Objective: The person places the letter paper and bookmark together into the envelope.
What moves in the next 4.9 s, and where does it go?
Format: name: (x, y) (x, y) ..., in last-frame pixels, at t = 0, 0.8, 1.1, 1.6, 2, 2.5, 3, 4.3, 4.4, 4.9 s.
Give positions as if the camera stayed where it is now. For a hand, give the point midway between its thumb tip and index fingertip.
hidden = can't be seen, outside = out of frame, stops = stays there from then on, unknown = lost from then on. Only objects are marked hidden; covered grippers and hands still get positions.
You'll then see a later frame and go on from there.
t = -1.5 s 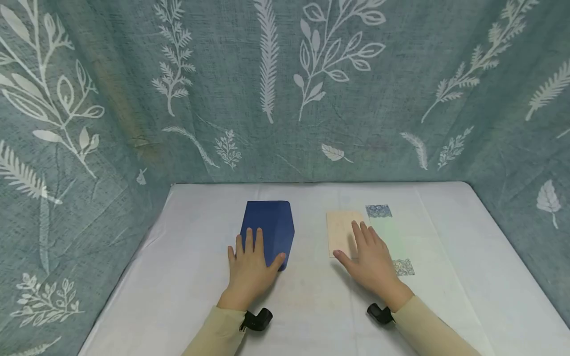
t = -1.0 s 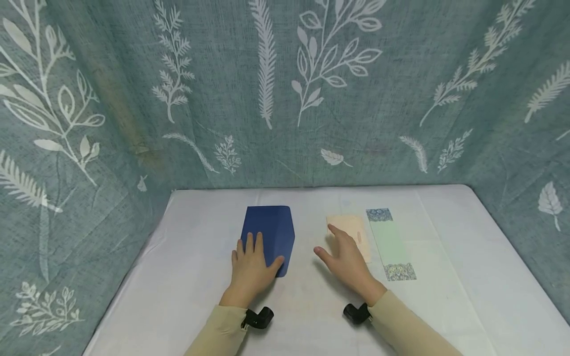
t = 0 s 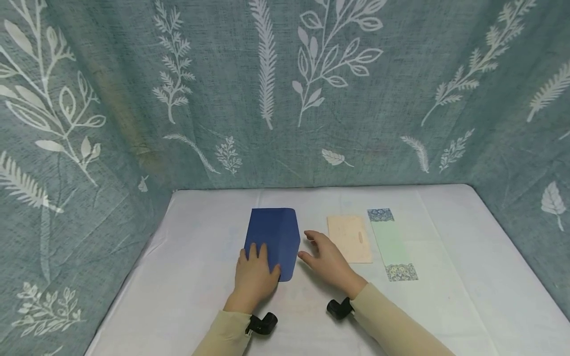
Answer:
right hand: (290, 240) (280, 247) (277, 248) (273, 245) (274, 243) (273, 242) (277, 245) (342, 221) stops

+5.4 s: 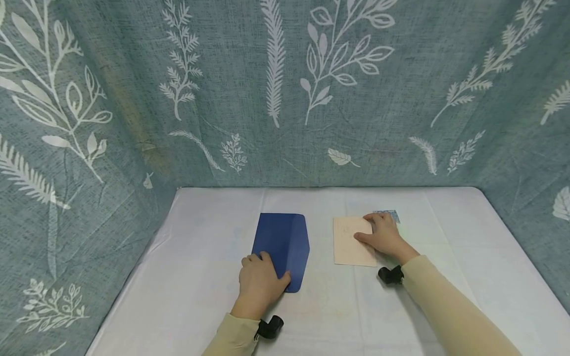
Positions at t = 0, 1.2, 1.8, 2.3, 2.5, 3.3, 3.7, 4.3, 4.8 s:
cream letter paper: (354, 241) (349, 248) (347, 254) (334, 247) (323, 246) (307, 252) (305, 254) (305, 254) (300, 252)
right hand: (346, 224) (346, 228) (347, 226) (335, 218) (326, 218) (312, 231) (309, 240) (309, 243) (299, 241)

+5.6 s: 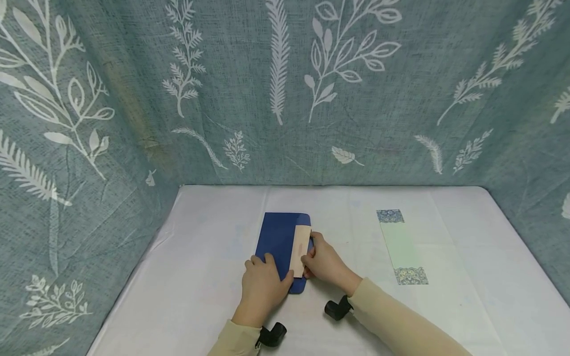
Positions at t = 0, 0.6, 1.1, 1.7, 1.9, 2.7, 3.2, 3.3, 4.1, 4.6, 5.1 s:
right hand: (295, 241) (288, 239) (286, 240) (289, 242) (301, 238) (361, 231) (382, 234) (383, 235) (386, 237) stops

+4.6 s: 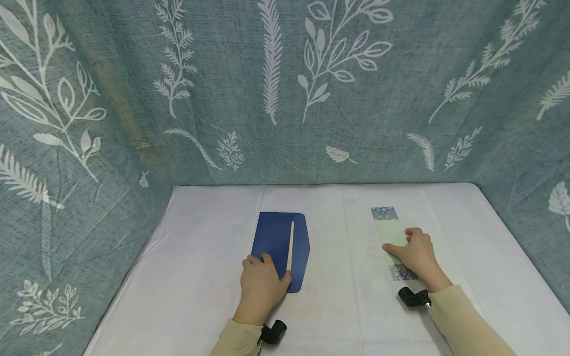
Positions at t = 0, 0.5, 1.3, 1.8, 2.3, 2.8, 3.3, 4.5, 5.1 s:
pale green bookmark with patterned ends: (394, 240) (393, 240) (399, 245) (403, 244) (388, 239) (365, 240) (349, 241) (314, 232) (308, 240)
right hand: (381, 237) (381, 237) (391, 233) (393, 227) (380, 225) (363, 226) (349, 228) (317, 230) (310, 234)

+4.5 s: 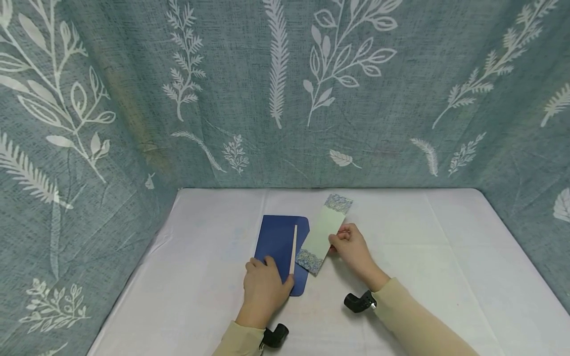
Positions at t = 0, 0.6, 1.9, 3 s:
pale green bookmark with patterned ends: (324, 232) (316, 240) (303, 255) (296, 252)
right hand: (321, 233) (314, 238) (301, 241) (287, 242)

